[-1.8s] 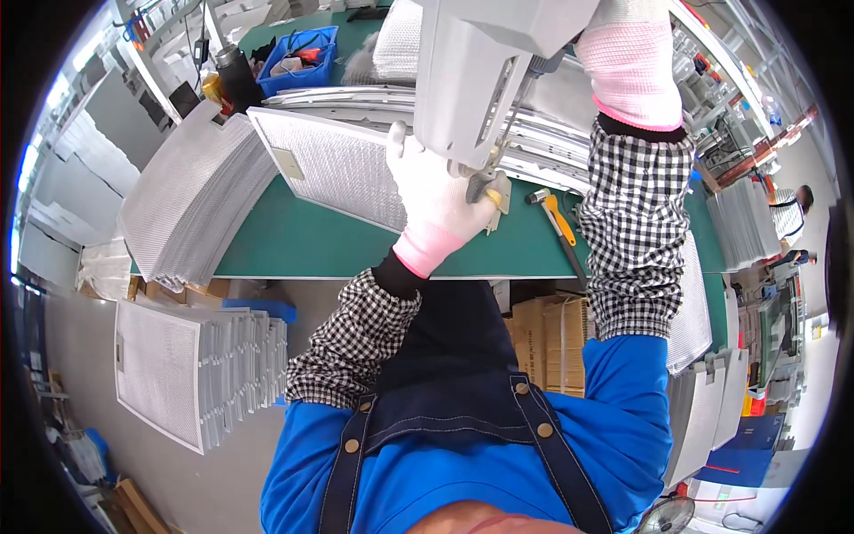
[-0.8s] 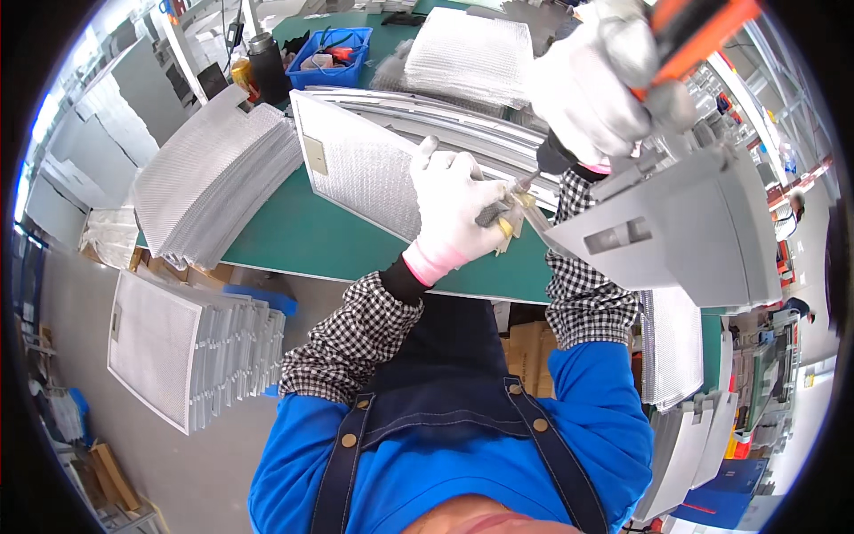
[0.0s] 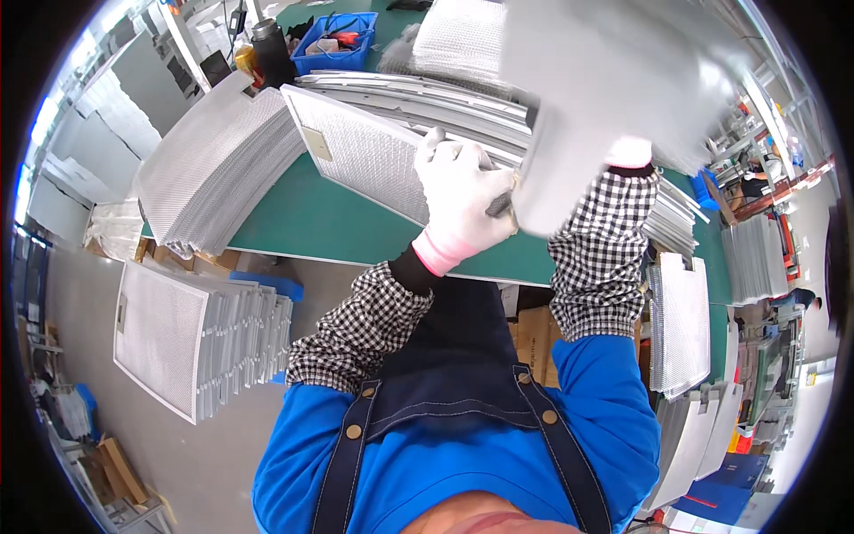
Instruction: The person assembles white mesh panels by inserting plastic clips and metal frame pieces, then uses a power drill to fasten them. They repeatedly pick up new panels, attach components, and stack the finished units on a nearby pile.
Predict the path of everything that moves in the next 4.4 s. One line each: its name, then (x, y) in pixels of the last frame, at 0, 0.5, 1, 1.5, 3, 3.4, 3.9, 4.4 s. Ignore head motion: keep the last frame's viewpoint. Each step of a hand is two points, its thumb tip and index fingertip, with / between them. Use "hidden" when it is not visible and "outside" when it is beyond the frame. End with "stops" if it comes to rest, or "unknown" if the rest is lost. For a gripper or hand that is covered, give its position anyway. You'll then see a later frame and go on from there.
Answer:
framed mesh filter panel: (374, 158) (371, 162) (347, 254) (455, 259) (461, 276) (424, 248) (243, 184) (149, 334)
power drill with gray screw feeder: (607, 93) (623, 74) hidden hidden (478, 124) (564, 96) (614, 84) (639, 80)
left hand: (517, 205)/(513, 188) (510, 200)/(504, 155) (229, 225)/(232, 206) (416, 193)/(410, 191) (435, 244)/(432, 212) (355, 239)/(360, 240) (157, 218)/(147, 204) (108, 372)/(117, 381)
right hand: outside (731, 24)/(714, 4) unknown

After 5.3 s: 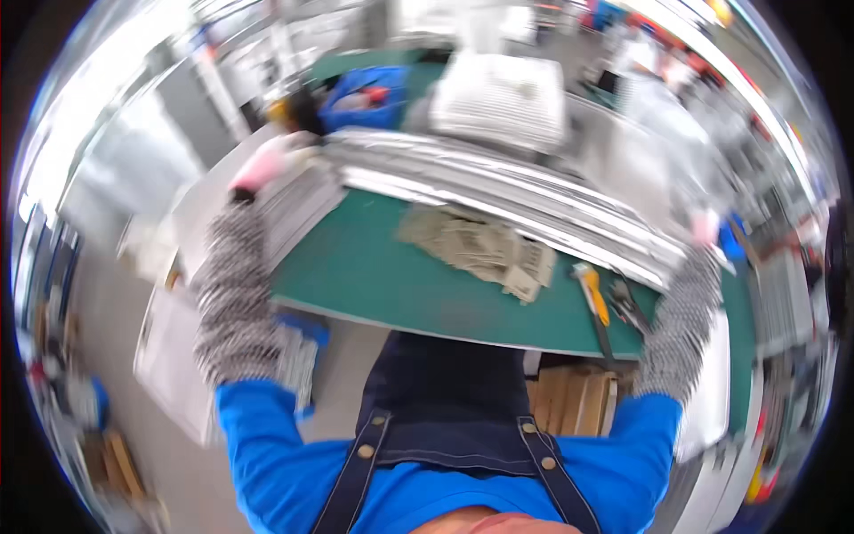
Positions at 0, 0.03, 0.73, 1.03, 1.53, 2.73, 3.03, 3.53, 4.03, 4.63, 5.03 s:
notched silver mesh sheet: (220, 200) (220, 200) (202, 157) (436, 270) (462, 314) (462, 316) stops
thin translucent mesh sheet: hidden hidden (641, 174) (676, 155) (471, 327) (462, 323) (465, 325) (467, 325) (472, 323) (469, 322) (465, 326)
corrugated white mesh sheet: (500, 93) (500, 93) (500, 93) (500, 93) (500, 93) (500, 93) (500, 93) (505, 93) (510, 113) (468, 329) (466, 330)
left hand: (320, 151)/(319, 134) (307, 147)/(309, 133) (77, 186)/(113, 81) (294, 171)/(343, 155) (390, 209)/(431, 216) (399, 225)/(439, 229) (402, 226)/(441, 229) (405, 226)/(445, 230) (411, 221)/(454, 226) (394, 219)/(445, 226) (381, 224)/(441, 227)
right hand: (696, 210)/(699, 206) (684, 207)/(688, 206) (691, 200)/(707, 195) (703, 209)/(701, 199) (529, 332)/(527, 316) (537, 103)/(552, 94) (538, 113)/(546, 104) (575, 88)/(578, 76) (573, 92)/(578, 78) (522, 349)/(523, 332) (523, 359)/(521, 340)

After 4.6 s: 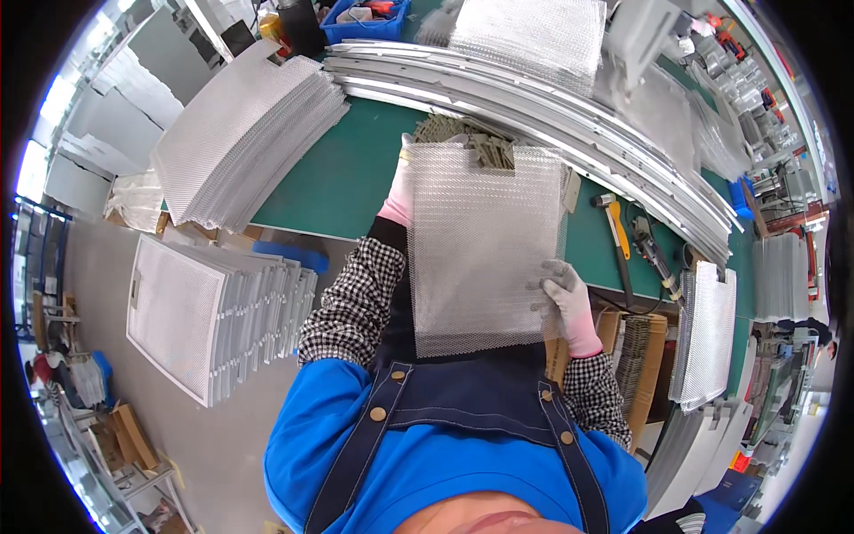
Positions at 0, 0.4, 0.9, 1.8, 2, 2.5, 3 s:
thin translucent mesh sheet: (483, 246) (481, 250) (462, 238) (464, 236) (464, 238) (477, 245) (465, 240)
corrugated white mesh sheet: (486, 254) (484, 255) (465, 238) (467, 236) (465, 238) (477, 245) (469, 241)
thin translucent mesh sheet: (657, 109) (657, 109) (657, 109) (712, 126) (613, 188) (489, 261) (493, 261)
left hand: (405, 133)/(460, 141) (392, 139)/(457, 143) (393, 135)/(441, 139) (398, 134)/(440, 139) (395, 136)/(442, 143) (389, 132)/(455, 135) (395, 136)/(461, 132)
right hand: (545, 278)/(544, 259) (546, 289)/(541, 268) (645, 220)/(638, 215) (729, 172)/(733, 163) (644, 233)/(653, 213) (551, 288)/(547, 260) (531, 291)/(533, 267)

